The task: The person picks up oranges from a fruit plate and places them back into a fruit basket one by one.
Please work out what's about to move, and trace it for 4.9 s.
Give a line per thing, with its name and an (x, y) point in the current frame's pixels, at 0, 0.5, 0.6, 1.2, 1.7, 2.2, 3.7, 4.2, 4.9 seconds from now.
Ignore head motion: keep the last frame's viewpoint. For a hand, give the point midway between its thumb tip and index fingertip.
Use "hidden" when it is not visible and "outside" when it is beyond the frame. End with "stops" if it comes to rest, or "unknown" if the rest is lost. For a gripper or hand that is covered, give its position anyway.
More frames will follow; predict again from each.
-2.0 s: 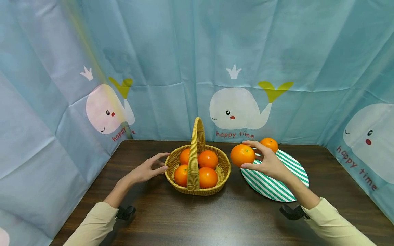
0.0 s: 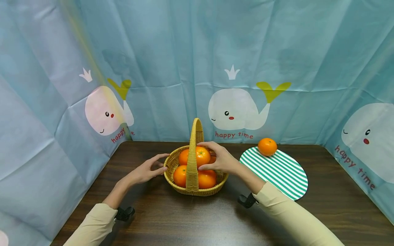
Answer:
slightly flattened orange: (267, 147) (267, 147) (267, 147) (267, 147) (267, 147) (267, 147) (245, 146) (234, 152) (225, 157)
right hand: (194, 158) (199, 157) (203, 156) (230, 156) (262, 151) (267, 146) (244, 147) (232, 153) (222, 159)

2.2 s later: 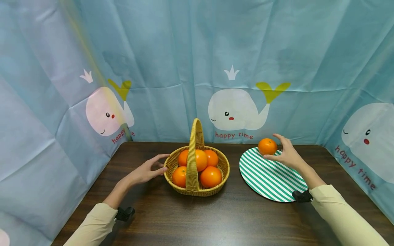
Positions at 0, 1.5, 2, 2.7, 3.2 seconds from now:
slightly flattened orange: (267, 147) (245, 146) (233, 153) (224, 157) (221, 158)
right hand: (267, 146) (244, 147) (232, 154) (222, 159) (222, 159)

